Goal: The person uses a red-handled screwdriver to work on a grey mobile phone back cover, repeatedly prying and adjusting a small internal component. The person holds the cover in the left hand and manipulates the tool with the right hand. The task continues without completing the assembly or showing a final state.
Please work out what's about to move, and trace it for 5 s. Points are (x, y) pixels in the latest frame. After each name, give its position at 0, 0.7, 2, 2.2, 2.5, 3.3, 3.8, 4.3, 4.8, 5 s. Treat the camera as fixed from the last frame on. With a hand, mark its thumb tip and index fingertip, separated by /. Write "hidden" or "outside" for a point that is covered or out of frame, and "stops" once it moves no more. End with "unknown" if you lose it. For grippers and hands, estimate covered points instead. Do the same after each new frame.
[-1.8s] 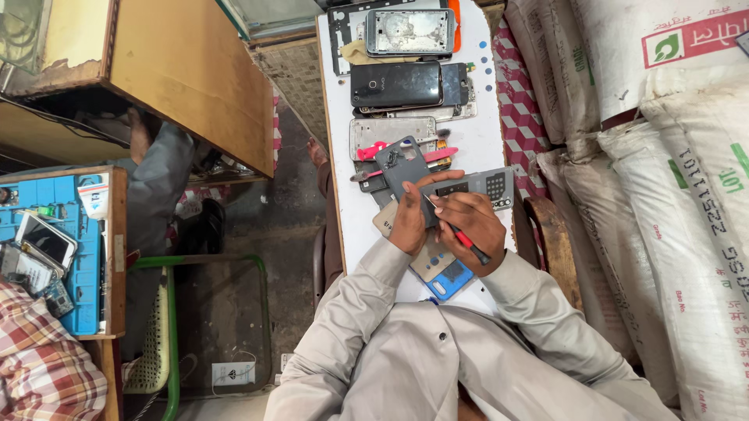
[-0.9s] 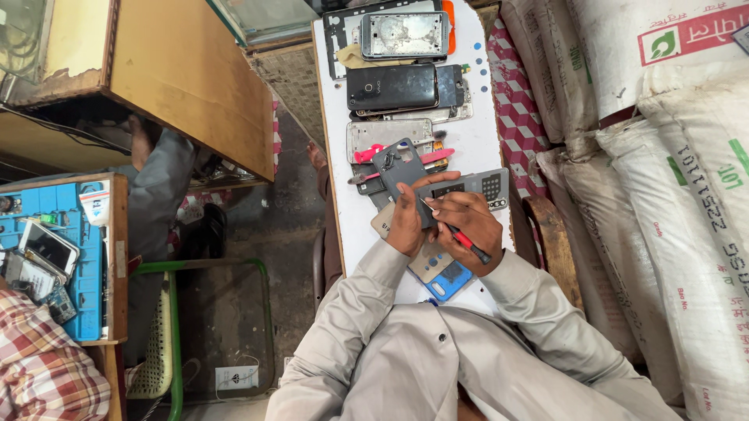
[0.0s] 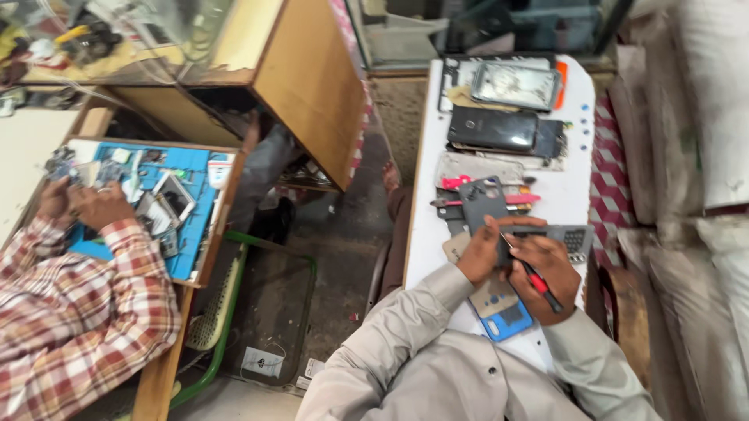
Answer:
left hand: (484, 218)/(535, 226) (492, 218)/(537, 229) (505, 220)/(539, 228) (505, 219)/(539, 225) (504, 220)/(539, 228) stops

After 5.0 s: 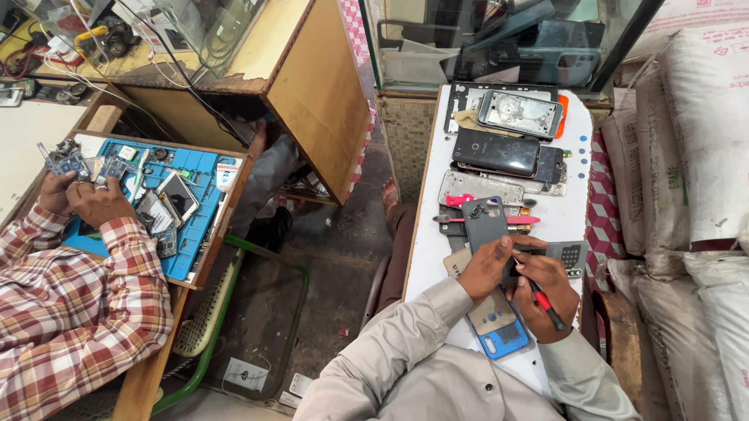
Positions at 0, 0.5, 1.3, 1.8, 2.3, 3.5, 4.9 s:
left hand: (504, 236)/(537, 250) (504, 235)/(539, 249) (504, 236)/(539, 250) (500, 237)/(538, 249) (495, 236)/(533, 247) (473, 235)/(528, 245) (475, 232)/(529, 243)

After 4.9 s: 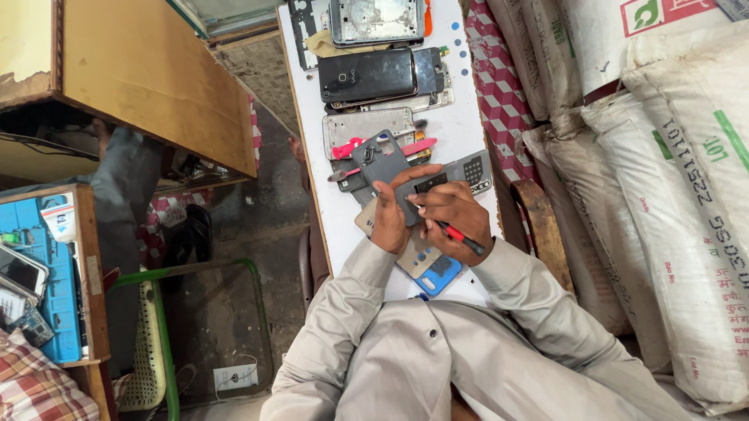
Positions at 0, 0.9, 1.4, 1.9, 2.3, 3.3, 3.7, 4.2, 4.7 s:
grey phone back cover: (445, 180) (441, 184) (446, 176) (445, 180) (436, 164) (428, 157) (412, 173) stops
red-handled screwdriver: (452, 232) (467, 229) (536, 209) (568, 191) (545, 214) (438, 263) (447, 263) (505, 204) (496, 194)
left hand: (370, 185)/(434, 170) (367, 185)/(432, 167) (375, 178)/(427, 159) (381, 184)/(431, 158) (389, 180)/(419, 146) (410, 178)/(418, 164) (408, 177)/(415, 159) (409, 178)/(424, 157) (412, 178)/(431, 161)
right hand: (428, 221)/(427, 213) (439, 219)/(437, 219) (500, 199)/(509, 184) (562, 164)/(534, 151) (533, 186)/(517, 169) (427, 230)/(424, 228) (431, 231)/(430, 227) (491, 179)/(502, 161) (482, 175)/(481, 159)

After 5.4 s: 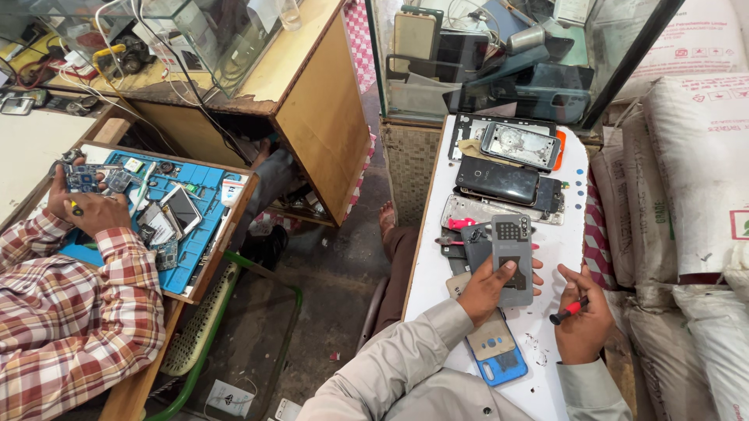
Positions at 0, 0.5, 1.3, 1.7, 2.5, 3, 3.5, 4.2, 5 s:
red-handled screwdriver: (573, 308) (609, 292) (617, 295) (611, 296) (597, 292) (597, 276) (589, 274) (591, 275) (598, 280)
right hand: (568, 282)/(564, 273) (592, 269)/(582, 262) (612, 270)/(600, 267) (609, 282)/(611, 282) (589, 276)/(599, 282) (579, 261)/(562, 259) (566, 267)/(558, 251) (567, 267)/(557, 252) (575, 263)/(590, 252)

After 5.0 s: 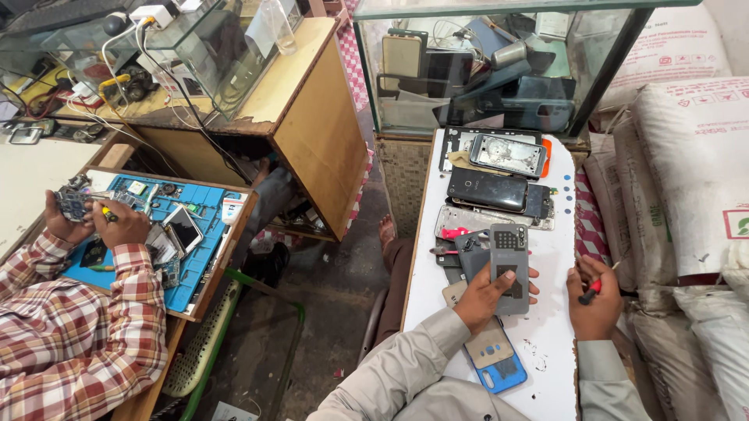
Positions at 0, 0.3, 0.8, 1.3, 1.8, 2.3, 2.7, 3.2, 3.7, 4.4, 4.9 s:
grey phone back cover: (509, 268) (511, 269) (515, 266) (484, 247) (489, 247) (498, 254) stops
red-handled screwdriver: (596, 287) (593, 299) (563, 307) (565, 329) (531, 322) (543, 320) (553, 318) (554, 317) (543, 326) (544, 327) (534, 337)
left hand: (513, 269)/(526, 259) (517, 275)/(526, 267) (516, 288)/(524, 272) (454, 251)/(499, 252) (471, 258)/(500, 264) (495, 257)/(519, 252) (509, 267)/(519, 253) (509, 265)/(519, 253) (506, 261)/(520, 254) (513, 267)/(517, 270) (509, 267)/(516, 266)
right hand: (571, 270)/(586, 259) (574, 276)/(583, 264) (550, 285)/(550, 276) (551, 303)/(540, 286) (513, 312)/(515, 297) (524, 303)/(522, 289) (534, 299)/(530, 286) (535, 299)/(532, 288) (523, 305)/(521, 292) (522, 304)/(524, 293) (516, 314)/(515, 302)

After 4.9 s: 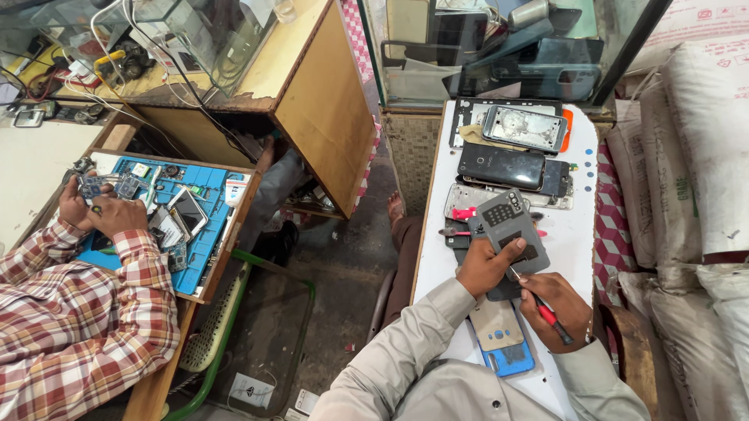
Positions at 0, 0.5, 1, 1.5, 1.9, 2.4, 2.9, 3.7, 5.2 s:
red-handled screwdriver: (545, 313) (546, 309) (543, 303) (540, 307) (548, 307) (559, 309) (548, 308) (580, 300) (548, 298)
left hand: (521, 242)/(529, 241) (514, 240)/(519, 243) (518, 237)/(520, 229) (524, 237)/(528, 243) (521, 236)/(521, 244) (525, 239)/(522, 249) (524, 238)/(524, 244) (528, 238)/(528, 233) (514, 234)/(514, 253)
right hand: (527, 291)/(526, 279) (527, 292)/(526, 278) (522, 283)/(519, 274) (519, 285)/(522, 273) (526, 284)/(529, 272) (536, 288)/(529, 275) (528, 286)/(526, 280) (554, 290)/(544, 269) (526, 277)/(529, 267)

